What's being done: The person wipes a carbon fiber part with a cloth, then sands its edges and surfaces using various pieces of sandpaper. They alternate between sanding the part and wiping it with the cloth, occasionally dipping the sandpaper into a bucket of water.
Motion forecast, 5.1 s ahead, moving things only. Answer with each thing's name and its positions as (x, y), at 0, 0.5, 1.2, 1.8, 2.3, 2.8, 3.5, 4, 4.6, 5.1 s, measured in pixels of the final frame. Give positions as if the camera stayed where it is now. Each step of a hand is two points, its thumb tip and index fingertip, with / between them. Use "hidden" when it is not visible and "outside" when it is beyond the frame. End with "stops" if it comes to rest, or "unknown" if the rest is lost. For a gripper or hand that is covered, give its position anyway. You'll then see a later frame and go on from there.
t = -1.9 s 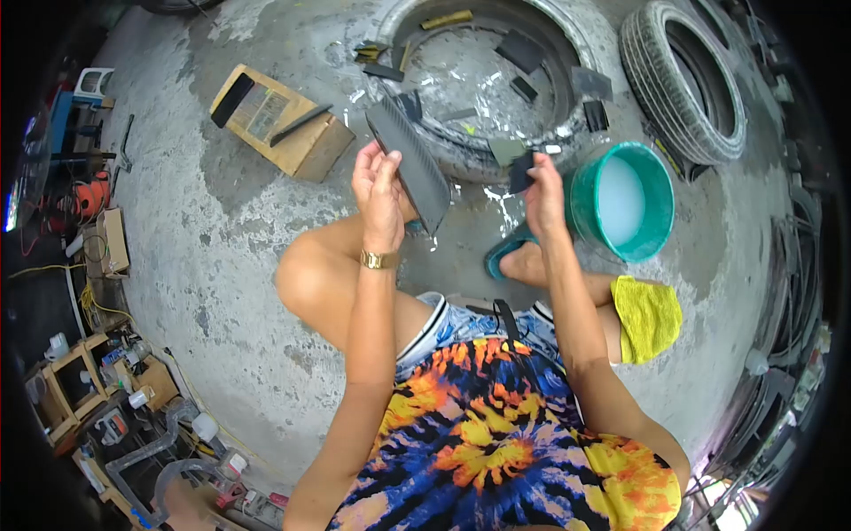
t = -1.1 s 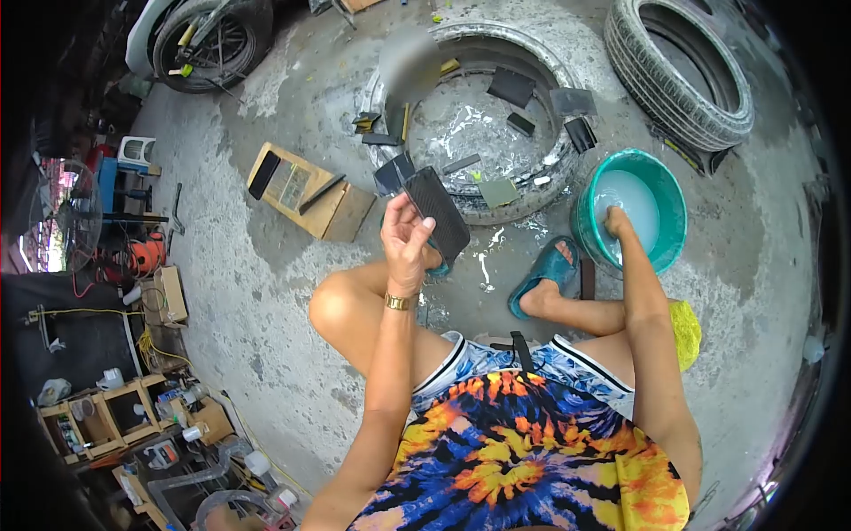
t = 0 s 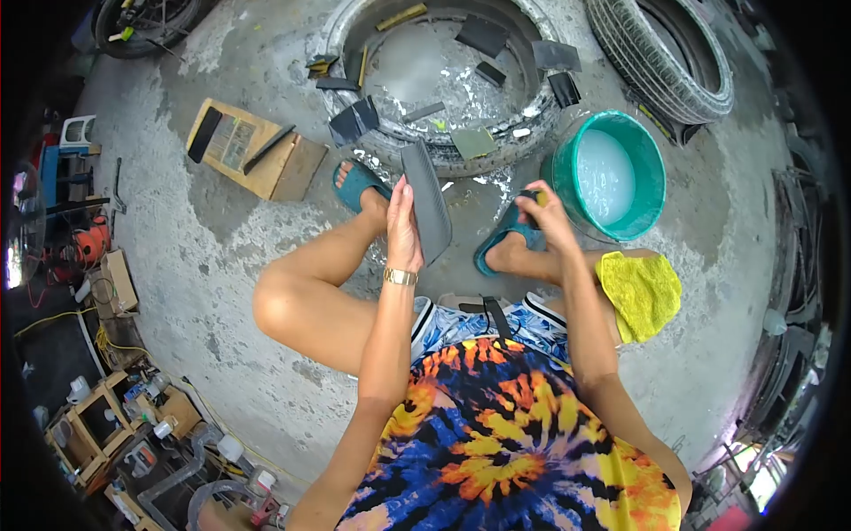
long carbon fiber part: (427, 202) (435, 204) (433, 198) (445, 193) (437, 191) (473, 227) (471, 228) (443, 190) (446, 183) (448, 185)
sandpaper wrapped around yellow pad: (533, 206) (499, 211) (494, 203) (497, 206) (498, 194) (505, 200) (501, 205) (496, 200) (465, 188) (458, 184)
left hand: (407, 186)/(410, 172) (408, 191)/(417, 186) (409, 177)/(427, 175) (421, 170)/(436, 169) (422, 168)/(431, 168) (475, 211)/(485, 199) (469, 206)/(481, 198) (418, 163)/(439, 166) (423, 162)/(442, 163) (426, 164)/(445, 165)
right hand: (518, 200)/(524, 190) (486, 207)/(489, 200) (491, 190)/(484, 192) (485, 201)/(486, 195) (488, 196)/(490, 191) (498, 210)/(511, 189) (491, 213)/(500, 198) (483, 197)/(484, 194) (460, 195)/(459, 183) (459, 189)/(456, 173)

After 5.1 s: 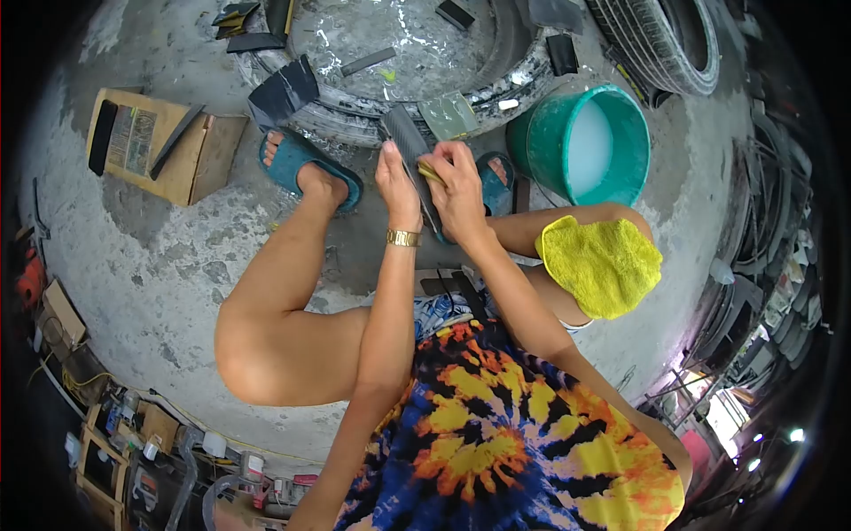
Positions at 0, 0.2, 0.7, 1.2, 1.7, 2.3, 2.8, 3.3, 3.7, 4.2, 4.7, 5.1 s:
long carbon fiber part: (412, 167) (413, 163) (413, 164) (413, 161) (412, 161) (411, 168) (411, 167) (410, 166) (412, 165) (412, 163) (411, 166) (417, 185)
sandpaper wrapped around yellow pad: (429, 173) (430, 181) (432, 184) (432, 191) (432, 193) (435, 197) (435, 197) (434, 192) (432, 172) (437, 168) (429, 164) (457, 178)
left hand: (384, 143)/(406, 139) (383, 144)/(406, 143) (384, 142)/(407, 144) (384, 142)/(407, 146) (383, 141)/(407, 142) (382, 146)/(405, 141) (384, 146)/(407, 146) (384, 146)/(407, 145) (387, 148)/(411, 153) (387, 147)/(408, 157) (386, 147)/(408, 150) (388, 157)/(411, 156)
right hand: (430, 178)/(427, 159) (431, 184)/(428, 165) (433, 184)/(429, 168) (433, 192)/(430, 175) (431, 195)/(430, 178) (433, 196)/(429, 179) (429, 190)/(425, 174) (432, 190)/(429, 174) (431, 181)/(429, 165) (434, 175)/(435, 160) (430, 167)/(427, 153) (445, 183)/(446, 168)

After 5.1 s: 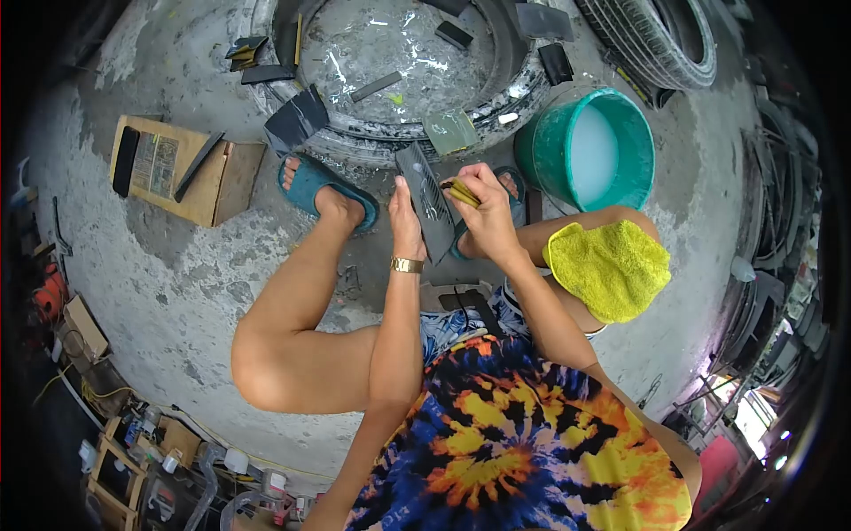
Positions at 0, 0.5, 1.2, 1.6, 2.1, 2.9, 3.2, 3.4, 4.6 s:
sandpaper wrapped around yellow pad: (461, 192) (415, 175) (418, 182) (406, 162) (407, 163) (408, 161) (412, 168) (409, 163) (418, 130)
right hand: (451, 197)/(451, 183) (414, 176)/(410, 164) (420, 183)/(415, 169) (410, 164)/(405, 151) (412, 167)/(408, 154) (413, 168)/(408, 153) (413, 167)/(408, 153) (415, 171)/(411, 156) (411, 137)/(408, 125)

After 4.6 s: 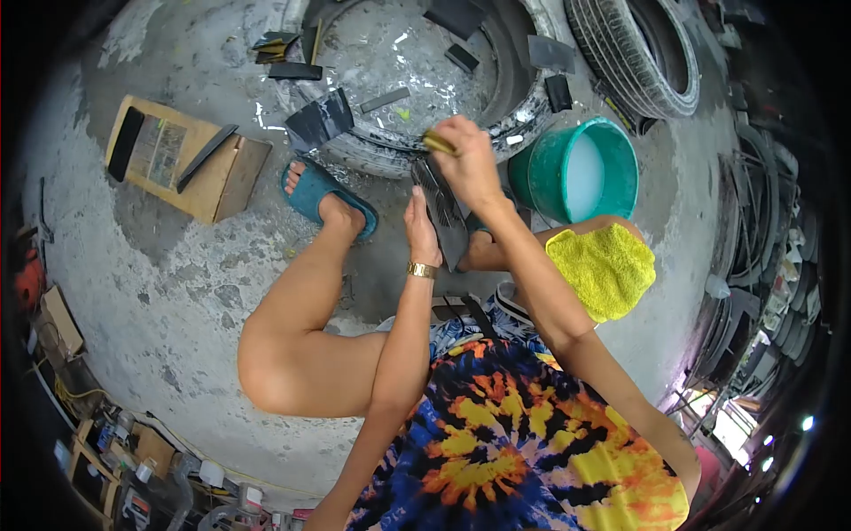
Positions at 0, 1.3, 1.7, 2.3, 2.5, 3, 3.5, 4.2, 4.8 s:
long carbon fiber part: (440, 210) (480, 280) (508, 300) (529, 318) (522, 314) (505, 308) (514, 330) (499, 346) (509, 306)
sandpaper wrapped around yellow pad: (440, 142) (414, 159) stops
left hand: (413, 186)/(430, 181) (467, 253)/(480, 252) (505, 271)/(512, 272) (535, 290)/(538, 294) (527, 284)/(534, 290) (512, 276)/(515, 280) (525, 299)/(528, 303) (501, 314)/(509, 320) (485, 296)/(492, 270)
right hand: (434, 148)/(433, 137) (547, 376)/(546, 370) (557, 387)/(558, 388) (549, 383)/(545, 375) (581, 372)/(575, 369) (610, 407)/(598, 404) (523, 385)/(534, 333) (572, 295)/(533, 301) (526, 366)/(500, 309)

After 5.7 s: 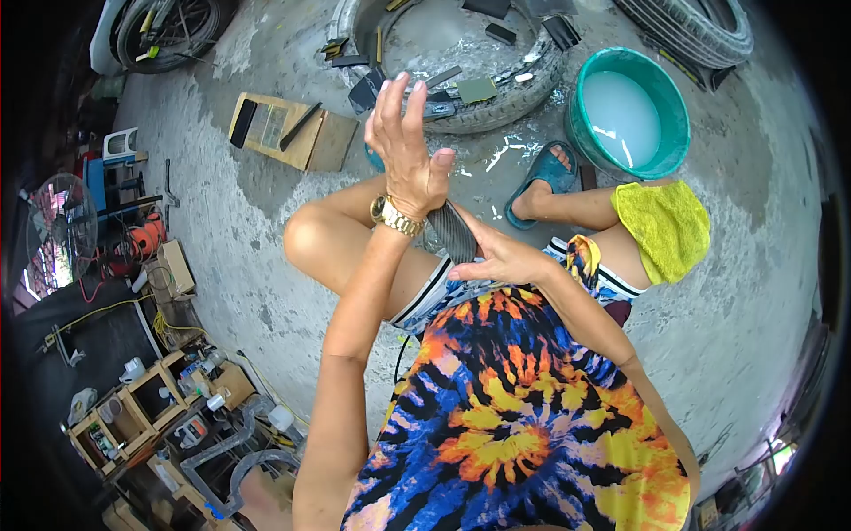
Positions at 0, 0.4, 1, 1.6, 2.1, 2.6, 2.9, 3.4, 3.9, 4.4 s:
long carbon fiber part: (448, 226) (446, 219) (426, 188) (407, 166) (410, 204) (412, 248) (449, 171) (447, 156) (459, 157) (472, 157)
left hand: (453, 146)/(416, 83) (255, 114)/(228, 101) (350, 281)/(367, 265) (192, 90)/(203, 50) outside outside (304, 220)/(310, 213) (257, 319)/(276, 287) outside (298, 502)/outside
right hand: (453, 274)/(444, 197) (472, 296)/(450, 224) (495, 176)/(433, 189) (430, 185)/(409, 153) (405, 200)/(375, 178) (465, 235)/(411, 252) (510, 162)/(435, 178) (507, 148)/(431, 163) (521, 154)/(443, 168) (533, 156)/(455, 169)

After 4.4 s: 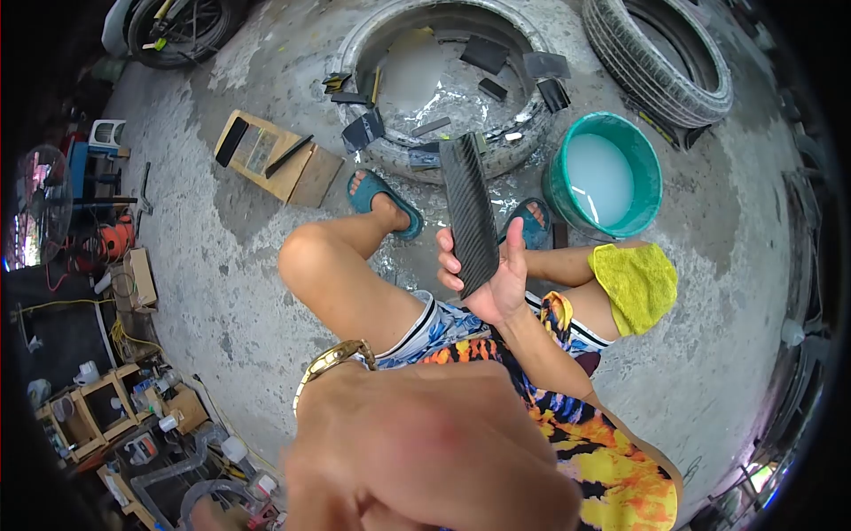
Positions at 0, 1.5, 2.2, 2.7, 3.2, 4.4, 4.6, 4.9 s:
long carbon fiber part: (469, 214) (475, 233) (478, 212) (478, 216) (466, 229) (462, 226) (459, 233) (456, 249)
left hand: outside (263, 123)/(284, 118) (331, 333)/(352, 325) (411, 288)/(442, 253) (432, 246)/(467, 206) (440, 279)/(474, 253) (423, 252)/(459, 225) (354, 178)/(364, 146)
right hand: (525, 217)/(452, 223) (534, 232)/(459, 236) (531, 216)/(466, 210) (529, 219)/(467, 214) (517, 229)/(456, 229) (508, 226)/(452, 228) (507, 230)/(451, 233) (503, 241)/(444, 246)

